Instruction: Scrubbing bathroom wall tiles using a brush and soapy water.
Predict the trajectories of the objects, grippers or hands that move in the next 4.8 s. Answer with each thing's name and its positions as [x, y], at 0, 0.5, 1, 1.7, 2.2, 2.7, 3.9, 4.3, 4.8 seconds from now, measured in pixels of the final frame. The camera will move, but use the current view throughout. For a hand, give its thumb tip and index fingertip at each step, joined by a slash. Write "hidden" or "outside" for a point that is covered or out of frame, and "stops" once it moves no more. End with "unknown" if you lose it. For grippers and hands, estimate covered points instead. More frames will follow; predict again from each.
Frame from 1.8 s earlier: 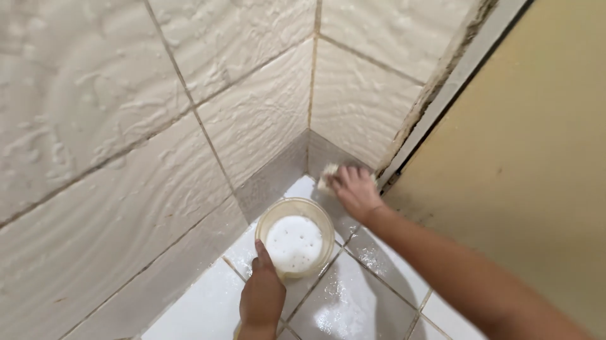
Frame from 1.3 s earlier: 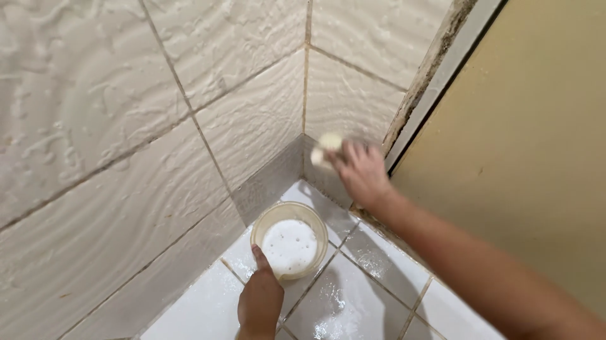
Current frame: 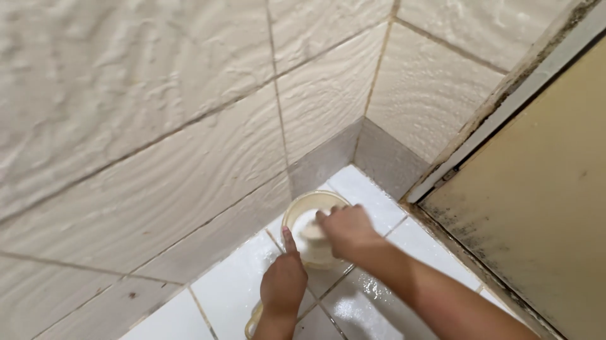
cream scrub brush: [317, 229] [297, 272] [77, 252] [264, 127] [261, 88] outside [272, 140] [159, 232] [143, 282]
translucent yellow water dipper: [315, 229] [299, 271] [219, 325] outside stops
left hand: [293, 262]/[281, 231] [266, 288]/[257, 259] outside/[174, 313] [91, 326]/[35, 273] outside [70, 288]/outside outside/[26, 294] outside/[77, 296] outside/[36, 318]
right hand: [334, 238]/[323, 216] [310, 287]/[288, 254] [137, 259]/[116, 234] [227, 143]/[300, 124] [218, 114]/[294, 94] [69, 3]/outside [237, 151]/[286, 138] [151, 261]/[205, 225] [117, 304]/[181, 264]

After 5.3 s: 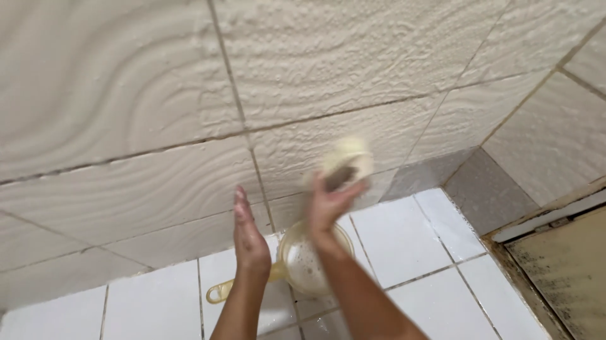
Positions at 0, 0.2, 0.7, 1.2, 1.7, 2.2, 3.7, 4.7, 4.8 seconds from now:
cream scrub brush: [341, 168] [222, 151] [262, 154] [276, 142] [276, 133] [311, 132] [201, 75] outside outside
left hand: [234, 207]/[237, 186] [187, 206]/[202, 181] [218, 190]/[224, 163] [248, 177]/[248, 146] [215, 175]/[228, 153] [260, 171]/[267, 148] [177, 145]/[203, 107] [294, 122]/[248, 51] [312, 122]/[279, 30]
right hand: [314, 173]/[361, 175] [223, 171]/[224, 143] [254, 165]/[292, 130] [282, 158]/[320, 115] [286, 149]/[320, 112] [307, 148]/[356, 117] [217, 90]/[244, 46] outside [291, 19]/outside

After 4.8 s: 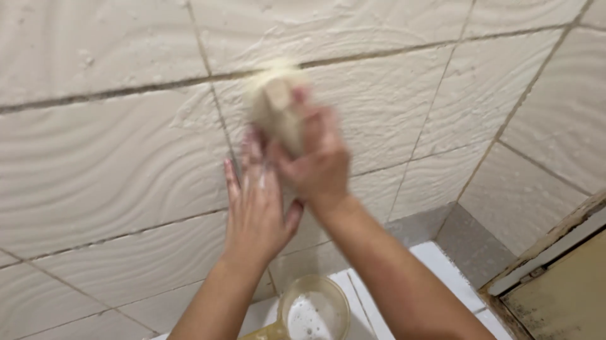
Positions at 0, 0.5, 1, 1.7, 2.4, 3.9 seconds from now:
cream scrub brush: [278, 106] [427, 115] [412, 92] [475, 62] [481, 74] [418, 177]
left hand: [304, 199]/[277, 138] [317, 145]/[348, 85] [326, 152]/[352, 99] [324, 154]/[349, 96] [336, 135]/[372, 72] [314, 197]/[347, 164]
right hand: [284, 130]/[315, 88] [396, 114]/[449, 97] [380, 98]/[448, 76] [448, 71]/[504, 52] [453, 81]/[510, 55] [394, 172]/[434, 174]

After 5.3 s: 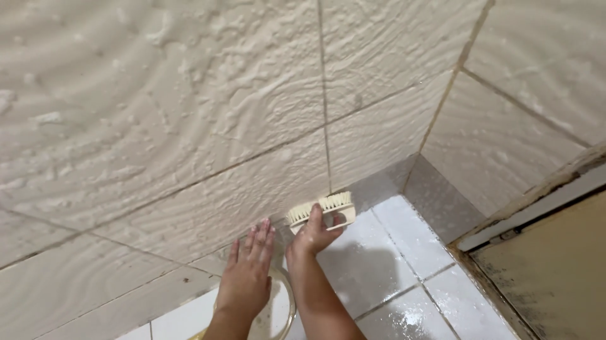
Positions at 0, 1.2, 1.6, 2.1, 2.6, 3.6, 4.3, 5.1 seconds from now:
cream scrub brush: [322, 212] [245, 312] [230, 283] [219, 273] [216, 304] [313, 210] [256, 228] [344, 190]
left hand: [264, 275]/[270, 227] [237, 265]/[239, 256] [203, 328]/[208, 294] [182, 305]/[187, 282] [194, 287]/[204, 268] [240, 185]/[269, 156] [245, 196]/[269, 165] [262, 202]/[284, 174]
right hand: [320, 208]/[337, 213] [223, 321]/[248, 320] outside [249, 288]/[247, 300] [199, 316]/[223, 276] [297, 208]/[341, 218] [241, 220]/[296, 225] [327, 190]/[374, 197]

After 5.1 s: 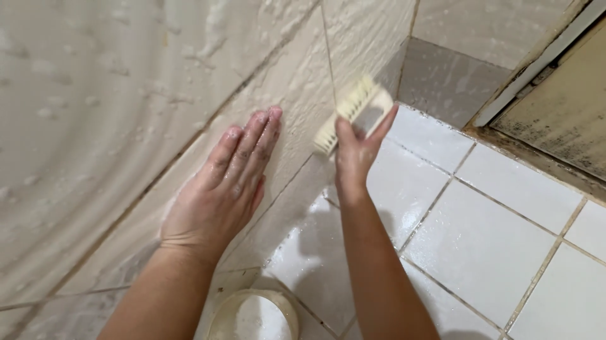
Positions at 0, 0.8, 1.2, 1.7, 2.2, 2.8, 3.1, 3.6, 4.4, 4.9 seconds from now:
cream scrub brush: [354, 117] [334, 185] [395, 79] [368, 111] [351, 163] [309, 204] [273, 210] [307, 166] [273, 239] [290, 223]
left hand: [260, 175]/[274, 119] [273, 166]/[285, 117] [300, 166]/[313, 116] [309, 154]/[321, 102] [307, 158]/[322, 111] [221, 277]/[244, 234] [189, 293]/[198, 252] [203, 282]/[210, 245] [233, 284]/[230, 249] [294, 297]/[264, 263]
right hand: [333, 127]/[394, 110] [327, 176]/[368, 175] [390, 73]/[425, 71] [369, 101]/[390, 97] [354, 156]/[354, 168] [297, 207]/[319, 207] [252, 219]/[292, 202] [279, 181]/[313, 174] [258, 241]/[287, 238] [284, 216]/[311, 218]

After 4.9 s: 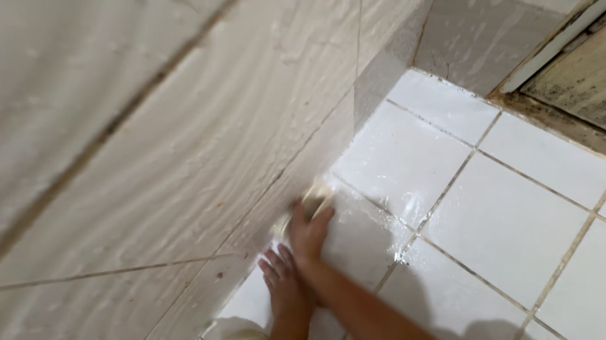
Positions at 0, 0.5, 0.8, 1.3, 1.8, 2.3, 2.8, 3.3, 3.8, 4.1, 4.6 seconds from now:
cream scrub brush: [307, 206] [328, 184] [342, 147] [326, 183] [292, 177] [149, 74] hidden hidden hidden hidden hidden
left hand: [312, 280]/[280, 246] [312, 297]/[301, 230] [312, 296]/[302, 229] [324, 288]/[304, 234] [278, 307]/[250, 259] [67, 317]/[11, 262] unknown
right hand: [300, 199]/[328, 200] [321, 180]/[343, 176] [326, 153]/[365, 136] [315, 191]/[345, 169] [273, 202]/[312, 173] [57, 147]/[159, 72] unknown

